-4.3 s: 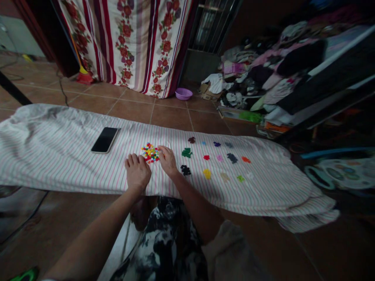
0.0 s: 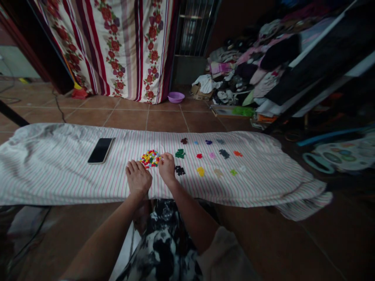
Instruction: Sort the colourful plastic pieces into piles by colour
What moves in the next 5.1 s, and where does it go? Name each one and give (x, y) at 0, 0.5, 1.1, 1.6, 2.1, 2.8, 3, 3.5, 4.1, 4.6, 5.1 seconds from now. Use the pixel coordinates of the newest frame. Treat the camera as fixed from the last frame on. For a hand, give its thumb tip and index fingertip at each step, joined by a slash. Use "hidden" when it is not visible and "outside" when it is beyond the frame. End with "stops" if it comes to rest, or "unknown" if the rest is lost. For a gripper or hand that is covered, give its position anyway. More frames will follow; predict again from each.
small beige plastic piece: hidden (160, 156) (161, 155) (170, 151) (213, 164) hidden hidden hidden hidden hidden hidden
right hand: (162, 159)/(158, 156) (159, 157)/(158, 156) (160, 155)/(160, 155) (172, 153)/(171, 150) (215, 168)/(212, 164) (207, 173)/(200, 168) (208, 174)/(201, 168) (209, 172)/(205, 167) (155, 160)/(152, 158) (149, 157)/(146, 157) (154, 164)/(151, 161)

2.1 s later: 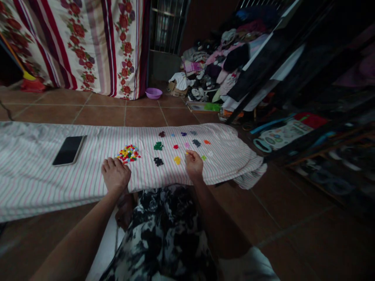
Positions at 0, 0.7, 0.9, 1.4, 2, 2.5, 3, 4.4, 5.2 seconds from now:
small yellow plastic piece: hidden hidden hidden hidden hidden hidden (129, 157) (180, 157) (178, 156)
right hand: (188, 156)/(186, 152) (182, 161)/(177, 158) (183, 162)/(177, 158) (183, 160)/(180, 156) (134, 155)/(130, 153) (127, 153)/(124, 153) (133, 158)/(128, 156) (184, 160)/(178, 155) (183, 161)/(177, 155)

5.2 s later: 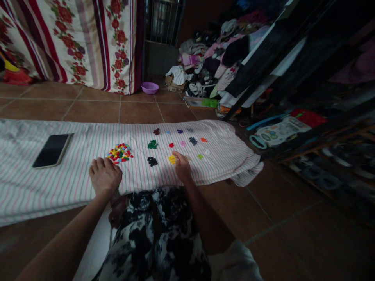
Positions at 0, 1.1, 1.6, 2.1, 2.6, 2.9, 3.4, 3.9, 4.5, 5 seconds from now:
small yellow plastic piece: hidden hidden hidden hidden (124, 153) (148, 148) (174, 155) (173, 158) hidden hidden
right hand: (178, 160)/(172, 153) (151, 158)/(146, 155) (129, 155)/(125, 156) (126, 155)/(124, 157) (127, 155)/(125, 156) (150, 152)/(147, 150) (177, 157)/(173, 156) (177, 160)/(173, 159) (168, 159)/(163, 157) (131, 160)/(126, 157)

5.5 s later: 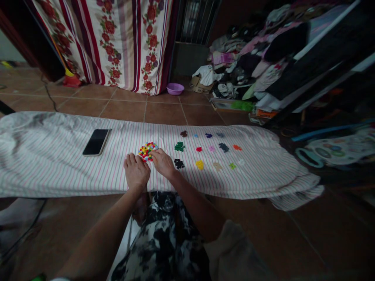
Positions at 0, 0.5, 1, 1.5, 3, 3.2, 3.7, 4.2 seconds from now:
small yellow plastic piece: hidden hidden hidden (151, 153) (204, 166) hidden hidden hidden
right hand: (154, 156)/(149, 155) (153, 158)/(149, 158) (152, 155)/(148, 152) (153, 156)/(149, 153) (208, 169)/(204, 166) (208, 169)/(205, 166) (212, 170)/(209, 166) (197, 165)/(193, 161)

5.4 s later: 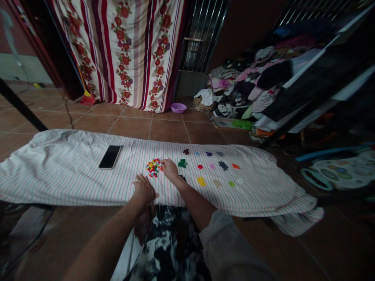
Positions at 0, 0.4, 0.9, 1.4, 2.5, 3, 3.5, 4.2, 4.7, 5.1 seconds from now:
small grey plastic piece: (161, 162) (163, 161) (177, 162) (212, 160) (225, 155) (222, 153) hidden hidden hidden hidden
right hand: (163, 165)/(159, 165) (165, 162)/(164, 160) (177, 162)/(178, 161) (214, 160)/(215, 160) (223, 153)/(222, 153) (223, 153)/(221, 152) (228, 153)/(228, 152) (185, 161)/(181, 159) (164, 166)/(156, 164) (164, 168)/(155, 167)

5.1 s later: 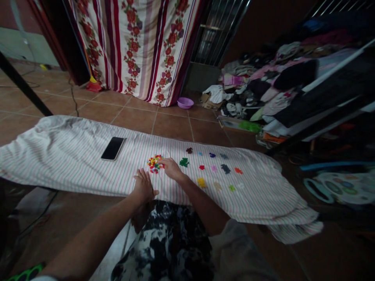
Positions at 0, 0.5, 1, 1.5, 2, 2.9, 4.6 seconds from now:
right hand: (166, 165)/(156, 163) (166, 165)/(157, 164) (164, 159)/(160, 158) (160, 159)/(160, 160) (159, 160)/(159, 159) (159, 159)/(159, 158) (180, 163)/(179, 161)

